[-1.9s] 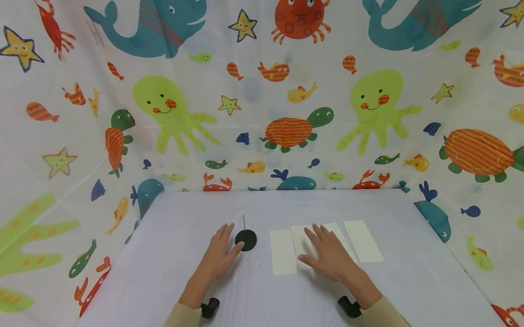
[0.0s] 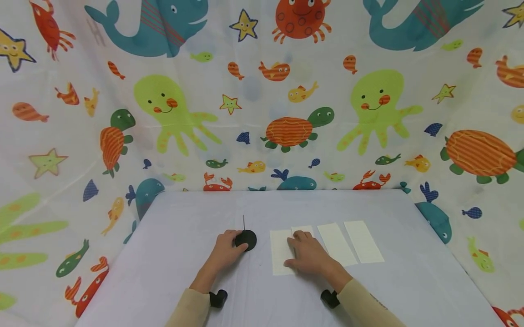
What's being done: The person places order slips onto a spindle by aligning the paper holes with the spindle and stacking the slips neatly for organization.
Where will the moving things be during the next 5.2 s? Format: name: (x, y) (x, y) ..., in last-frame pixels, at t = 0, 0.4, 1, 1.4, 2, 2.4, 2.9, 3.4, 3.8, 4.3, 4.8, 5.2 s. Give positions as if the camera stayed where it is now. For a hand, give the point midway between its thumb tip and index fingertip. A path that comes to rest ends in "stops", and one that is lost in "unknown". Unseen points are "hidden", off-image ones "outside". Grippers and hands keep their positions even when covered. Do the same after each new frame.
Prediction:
white paper order slip: (282, 252) (283, 252) (279, 250) (278, 250) (277, 246) (275, 239) (272, 232) (264, 227) (257, 226) (252, 228) stops
left hand: (239, 239) (239, 240) (239, 240) (239, 240) (239, 239) (238, 239) (236, 240) (234, 227) (233, 212) (236, 209) stops
right hand: (282, 253) (282, 254) (280, 252) (278, 248) (277, 246) (274, 241) (272, 235) (265, 230) (258, 228) (253, 229) stops

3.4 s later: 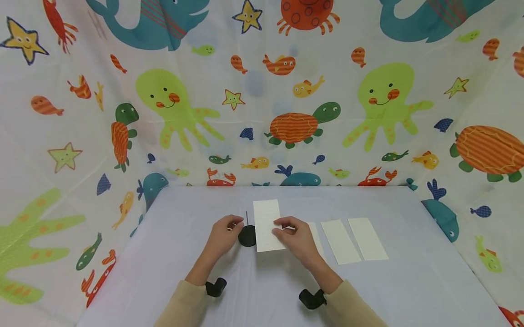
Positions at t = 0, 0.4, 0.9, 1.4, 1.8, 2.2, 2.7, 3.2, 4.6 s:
white paper order slip: (268, 225) (261, 224) (256, 225) (255, 225) (255, 226) (255, 227) (256, 237) (256, 245) (256, 249)
left hand: (238, 224) (237, 208) (239, 206) (240, 206) (241, 206) (241, 209) (241, 219) (242, 225) (244, 237)
right hand: (269, 228) (262, 226) (256, 227) (255, 227) (255, 229) (255, 231) (256, 242) (258, 253) (264, 264)

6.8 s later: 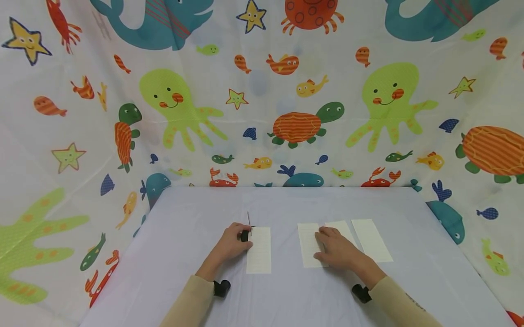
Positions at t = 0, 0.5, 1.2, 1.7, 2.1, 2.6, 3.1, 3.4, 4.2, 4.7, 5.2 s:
white paper order slip: (309, 245) (310, 245) (308, 246) (308, 247) (306, 246) (306, 248) (304, 245) (304, 244) (290, 240) (285, 235) (280, 232)
left hand: (247, 238) (246, 238) (247, 238) (247, 238) (247, 238) (247, 238) (247, 239) (247, 239) (246, 238) (245, 236) (240, 226)
right hand: (312, 247) (312, 247) (311, 246) (308, 244) (305, 242) (304, 241) (303, 242) (303, 244) (290, 241) (285, 236) (280, 233)

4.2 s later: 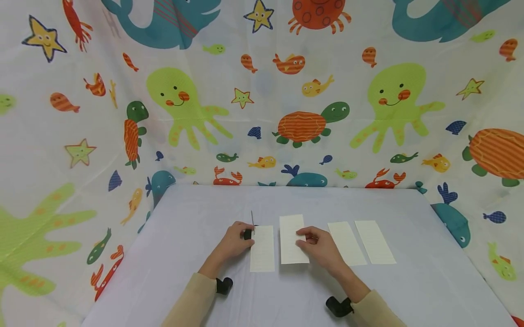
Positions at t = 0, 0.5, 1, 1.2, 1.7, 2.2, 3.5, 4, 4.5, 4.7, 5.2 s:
white paper order slip: (293, 239) (288, 235) (283, 231) (280, 229) (270, 225) (263, 225) (260, 229) stops
left hand: (249, 237) (248, 235) (244, 225) (242, 217) (244, 204) (246, 201) (245, 207) stops
right hand: (293, 240) (288, 235) (283, 232) (279, 230) (270, 226) (263, 226) (260, 231) stops

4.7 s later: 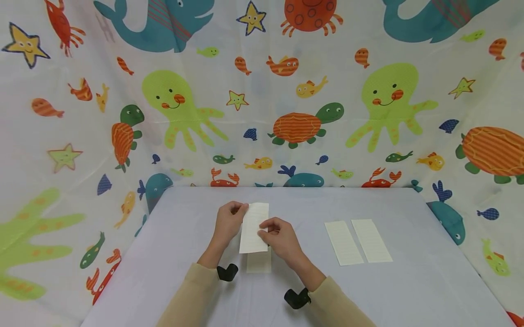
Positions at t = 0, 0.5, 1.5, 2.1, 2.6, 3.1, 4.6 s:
white paper order slip: (255, 228) (255, 226) (256, 240) (257, 246) stops
left hand: (242, 207) (243, 205) (243, 220) (243, 226) (244, 229) (243, 231) (246, 237)
right hand: (254, 230) (254, 229) (256, 242) (260, 252) (262, 258) (262, 259) (293, 258)

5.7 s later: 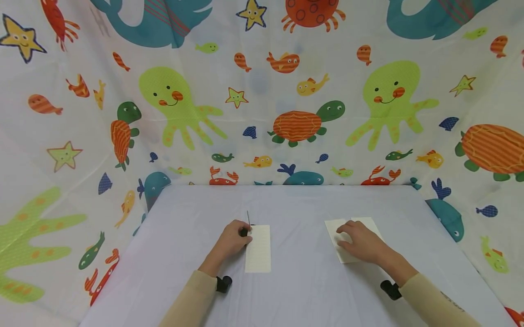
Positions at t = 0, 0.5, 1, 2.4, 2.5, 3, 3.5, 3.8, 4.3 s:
white paper order slip: (338, 240) (338, 240) (336, 240) (336, 242) (336, 242) (335, 241) (331, 239) (328, 236) (320, 235)
right hand: (335, 241) (342, 242) (340, 242) (340, 243) (340, 242) (337, 240) (334, 240) (330, 237) (324, 237)

